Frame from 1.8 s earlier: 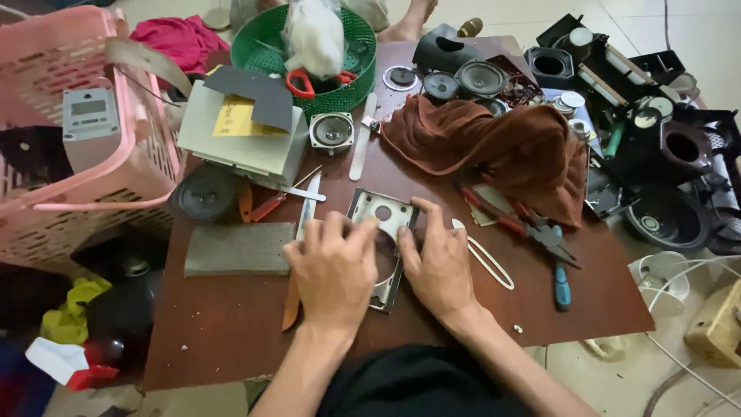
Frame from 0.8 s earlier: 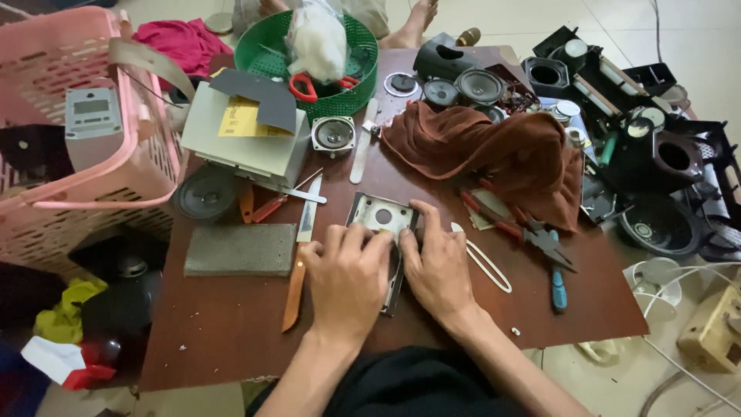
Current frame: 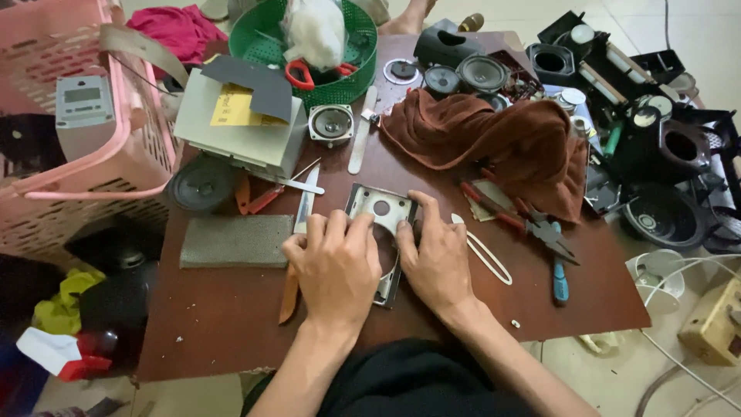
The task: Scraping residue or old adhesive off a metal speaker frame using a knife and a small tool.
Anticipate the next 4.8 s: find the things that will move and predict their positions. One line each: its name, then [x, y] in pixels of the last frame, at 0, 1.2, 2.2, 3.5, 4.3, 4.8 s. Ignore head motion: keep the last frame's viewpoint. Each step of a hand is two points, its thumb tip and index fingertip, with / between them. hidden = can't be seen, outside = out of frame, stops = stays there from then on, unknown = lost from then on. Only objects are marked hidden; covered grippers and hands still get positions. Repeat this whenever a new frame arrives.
left hand: [365, 230]/[373, 219] [373, 223]/[378, 218] [379, 225]/[384, 225] [377, 204]/[384, 197] [385, 208]/[389, 203] [383, 208]/[390, 202]

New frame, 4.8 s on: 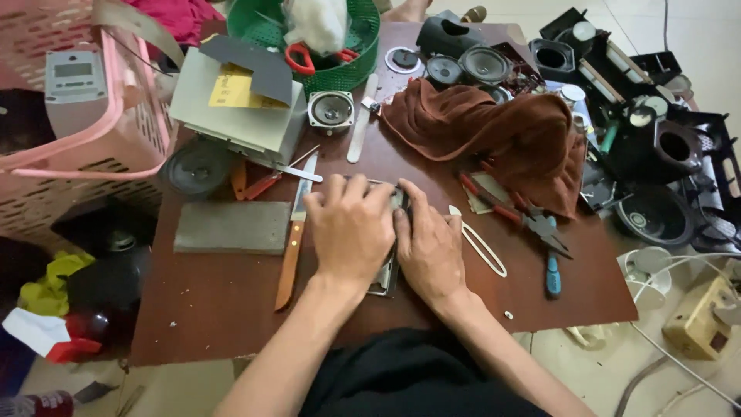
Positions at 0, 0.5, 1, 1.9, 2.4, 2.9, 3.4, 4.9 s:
left hand: [385, 201]/[392, 196] [368, 196]/[376, 192] [370, 200]/[377, 193] [378, 200]/[384, 194] [370, 199]/[379, 193] [382, 202]/[389, 198] [383, 203]/[391, 196] [384, 200]/[393, 190]
right hand: [397, 213]/[399, 180] [400, 215]/[403, 183] [398, 219]/[399, 184] [401, 219]/[402, 185] [398, 219]/[401, 183] [397, 223]/[400, 190] [398, 222]/[401, 187] [388, 229]/[408, 223]

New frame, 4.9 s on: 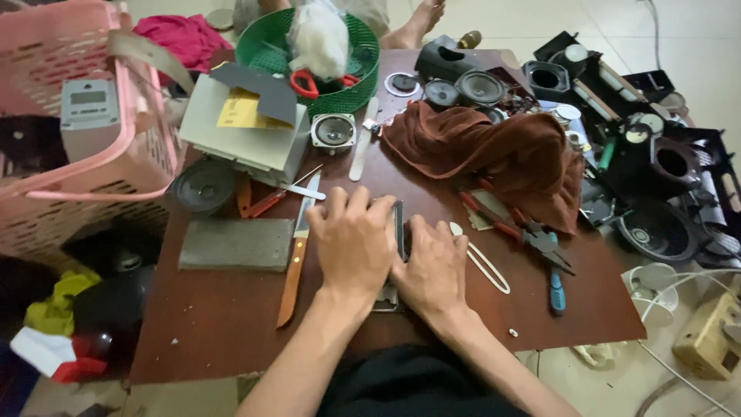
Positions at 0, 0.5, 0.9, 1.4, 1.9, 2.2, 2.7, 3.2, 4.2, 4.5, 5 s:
metal speaker frame plate: [380, 255] [378, 253] [379, 253] [378, 253] [376, 254] [374, 253] [395, 259] [394, 245] stops
small folded sandpaper piece: hidden hidden hidden hidden hidden hidden [326, 209] [337, 210] [357, 212] [357, 217] [353, 206]
left hand: [384, 213]/[393, 204] [360, 212]/[371, 200] [359, 211]/[370, 199] [365, 209]/[371, 200] [381, 213]/[386, 197] [380, 209]/[384, 196] [330, 209]/[338, 205] [354, 220]/[360, 216] [357, 217]/[354, 226] [357, 220]/[356, 230] [357, 209]/[353, 219]
right hand: [389, 242]/[408, 235] [387, 242]/[411, 231] [388, 242]/[411, 235] [386, 243]/[411, 236] [387, 244]/[406, 240] [388, 248]/[405, 231] [407, 244]/[402, 219] [359, 273]/[394, 200] [354, 273]/[388, 203] stops

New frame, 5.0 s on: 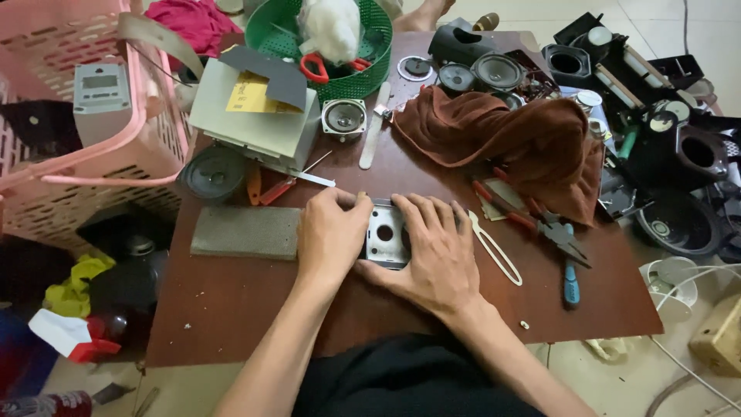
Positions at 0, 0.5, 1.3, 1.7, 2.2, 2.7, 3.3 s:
small folded sandpaper piece: [360, 197] [362, 208] [360, 197] [362, 201] [362, 222] [359, 200] [363, 217]
left hand: [363, 200]/[360, 210] [364, 209]/[363, 221] [364, 200]/[360, 212] [365, 204]/[362, 215] [364, 225]/[361, 236] [362, 203]/[359, 215] [367, 223]/[363, 232]

